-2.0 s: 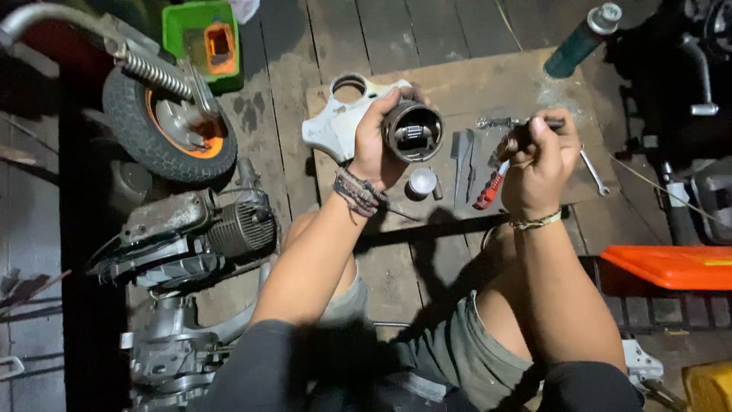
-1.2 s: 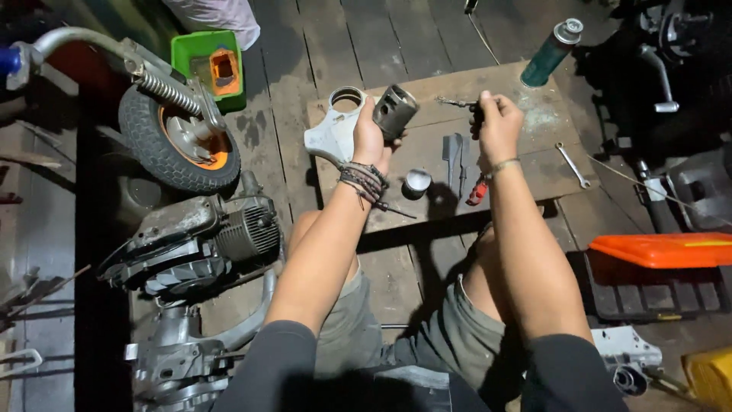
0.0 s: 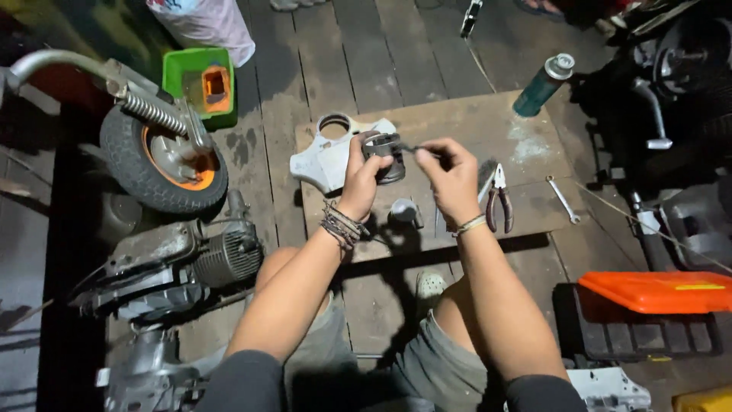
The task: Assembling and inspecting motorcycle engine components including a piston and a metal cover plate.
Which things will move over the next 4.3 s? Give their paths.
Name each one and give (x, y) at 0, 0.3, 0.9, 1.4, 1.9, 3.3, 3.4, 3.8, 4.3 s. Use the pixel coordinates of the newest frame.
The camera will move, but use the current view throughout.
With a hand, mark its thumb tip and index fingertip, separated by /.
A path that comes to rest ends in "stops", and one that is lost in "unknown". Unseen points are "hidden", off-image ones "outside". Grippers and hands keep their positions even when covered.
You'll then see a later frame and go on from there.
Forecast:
dark worn engine piston: (384, 157) (375, 154) (362, 159) (353, 157) stops
small dark scraping tool: (416, 150) (440, 140) (391, 159) (393, 148) (396, 151) (392, 154) (395, 154) (403, 150) (391, 158)
left hand: (390, 160)/(379, 134) (372, 151)/(363, 131) (337, 133)/(359, 132) (328, 131)/(354, 129) stops
right hand: (419, 154)/(423, 146) (437, 145)/(443, 137) (388, 163)/(390, 158) (391, 152)/(393, 150) (395, 156)/(399, 153) (391, 157)/(397, 158) (396, 156)/(399, 157) (402, 154)/(405, 153) (392, 161)/(392, 160)

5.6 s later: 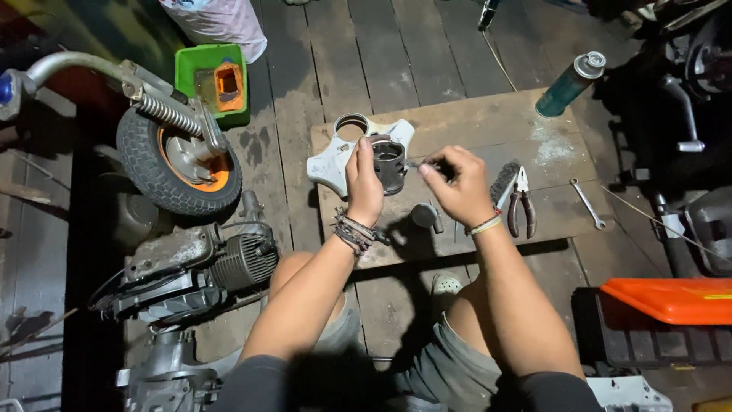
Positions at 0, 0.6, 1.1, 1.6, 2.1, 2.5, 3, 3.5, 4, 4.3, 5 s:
small dark scraping tool: (423, 165) (441, 157) (419, 171) (432, 156) (439, 154) (441, 154) (412, 180) (426, 167) (427, 163) (425, 166) (473, 135)
left hand: (364, 139)/(389, 135) (356, 140)/(379, 135) (363, 141)/(386, 136) (361, 140)/(385, 133) (353, 140)/(373, 134) (354, 139)/(374, 134) (361, 139)/(382, 132) (365, 140)/(391, 137) (357, 136)/(380, 127) (371, 140)/(391, 133) (396, 149)/(377, 131)
right hand: (424, 167)/(427, 166) (442, 160)/(443, 161) (420, 173)/(427, 172) (436, 158)/(439, 160) (442, 157)/(443, 158) (444, 156)/(445, 156) (411, 182)/(416, 182) (429, 169)/(430, 170) (432, 163)/(434, 160) (431, 165)/(434, 166) (464, 144)/(468, 149)

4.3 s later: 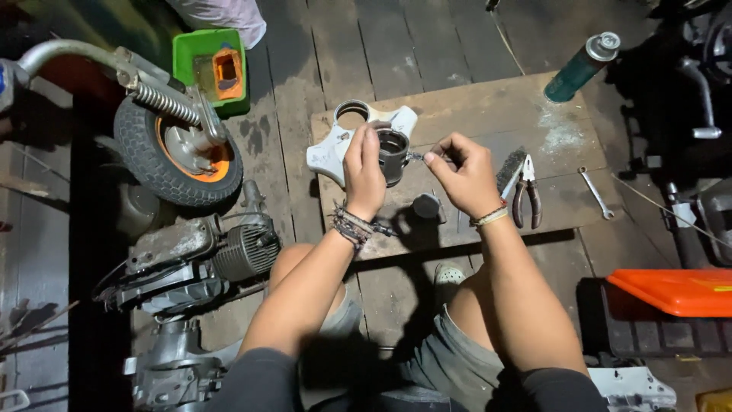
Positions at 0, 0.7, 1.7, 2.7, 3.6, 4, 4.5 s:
dark worn engine piston: (391, 157) (396, 148) hidden (395, 196) stops
small dark scraping tool: (424, 157) (474, 125) (477, 140) (467, 155) (436, 142) (436, 160) (435, 165)
left hand: (369, 130)/(390, 123) (396, 139)/(377, 122) (395, 196)/(393, 179) (404, 183)/(394, 156) (379, 183)/(369, 130) (382, 175)/(377, 117) (376, 167)/(373, 114)
right hand: (430, 156)/(434, 157) (465, 134)/(469, 139) (472, 148)/(482, 149) (462, 159)/(475, 158) (428, 151)/(440, 141) (442, 162)/(445, 159) (441, 168)/(444, 158)

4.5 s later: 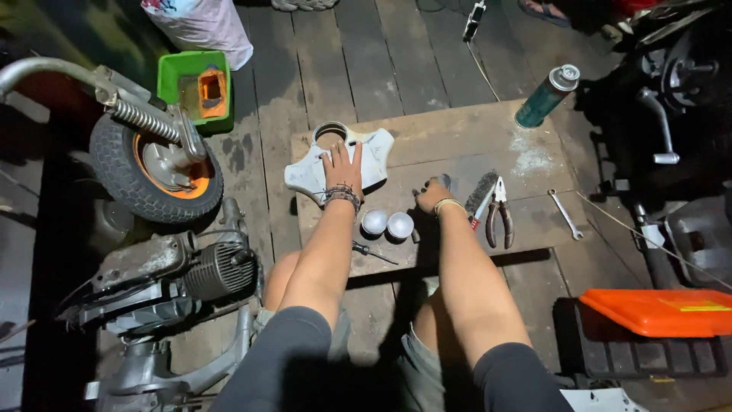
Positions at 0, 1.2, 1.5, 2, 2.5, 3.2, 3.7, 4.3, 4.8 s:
small dark scraping tool: (419, 191) (427, 197) (431, 187) (445, 149) (445, 170) (429, 185) (428, 180) (482, 164) (481, 147)
white cover with blue inside and round hole: (340, 162) (343, 160) (347, 146) (329, 119) (360, 169) (402, 184) (390, 175) (372, 156) (364, 150)
left hand: (359, 194)/(356, 141) (369, 194)/(360, 134) (377, 172)/(351, 119) (305, 121)/(318, 123) (312, 166)/(343, 162) (382, 174)/(389, 159) (352, 164)/(382, 167) (321, 171)/(339, 157) (322, 175)/(335, 172)
right hand: (424, 196)/(428, 184) (439, 200)/(438, 201) (443, 186)/(439, 180) (456, 160)/(447, 153) (452, 176)/(447, 164) (425, 182)/(424, 173) (436, 182)/(429, 175) (469, 166)/(437, 164) (457, 161)/(466, 171)

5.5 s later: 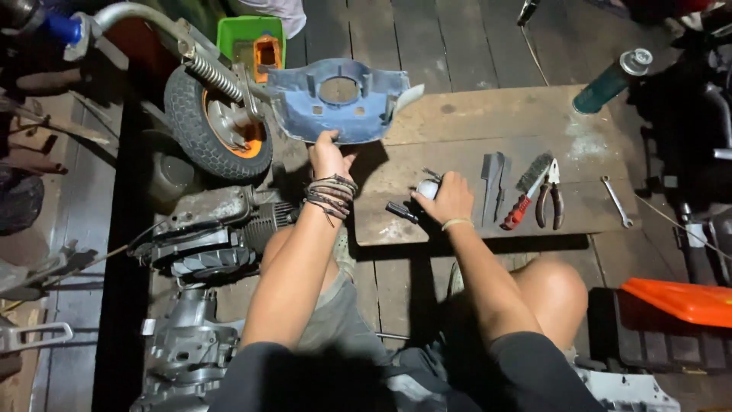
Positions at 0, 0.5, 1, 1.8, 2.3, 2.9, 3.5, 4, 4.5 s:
dark worn engine piston: (427, 191) (423, 187) (453, 176) (469, 177) stops
small dark scraping tool: (432, 175) (426, 176) (458, 166) (420, 191) (399, 205) (417, 183) (439, 158) (459, 163) (457, 169)
white cover with blue inside and round hole: (339, 105) (357, 99) (354, 106) (354, 113) (342, 120) (344, 123) (364, 152) (390, 159) (397, 177)
black-handled screwdriver: (408, 215) (408, 215) (408, 215) (408, 215) (403, 212) (450, 196) (460, 210) stops
left hand: (335, 125)/(324, 131) (353, 120)/(346, 131) (350, 125)/(341, 132) (354, 129)/(340, 136) (344, 134)/(330, 144) (348, 141)/(335, 148) (368, 176)/(354, 181) (381, 185)/(353, 194) (362, 195)/(350, 194)
right hand: (414, 194)/(444, 184) (411, 191)/(436, 183) (443, 179)/(468, 177) (427, 191)/(442, 182) (410, 225)/(415, 206) (452, 207)/(464, 200) (421, 162)/(427, 161) (431, 178)/(459, 166) (443, 187)/(452, 181)

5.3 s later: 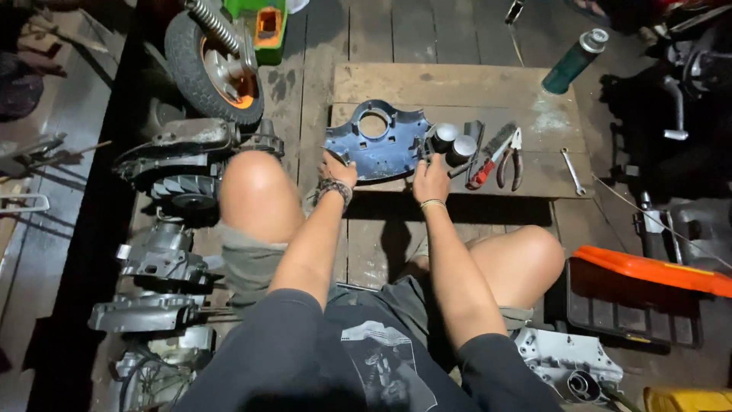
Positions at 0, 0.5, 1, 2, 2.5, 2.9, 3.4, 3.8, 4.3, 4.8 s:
small dark scraping tool: (428, 150) (419, 161) (404, 165) (377, 171) (364, 189) stops
white cover with blue inside and round hole: (376, 142) (390, 136) (386, 137) (396, 126) (380, 150) stops
left hand: (350, 161)/(324, 152) (370, 164)/(329, 130) (370, 163)/(327, 147) (362, 133)/(360, 151) (352, 160)/(350, 180) (352, 158)/(348, 177) (353, 161)/(353, 184) stops
right hand: (423, 160)/(428, 159) (414, 166)/(420, 165) (409, 176)/(418, 172) (381, 173)/(388, 174) (365, 194)/(371, 192) (368, 198)/(373, 197) (373, 196)/(379, 191) stops

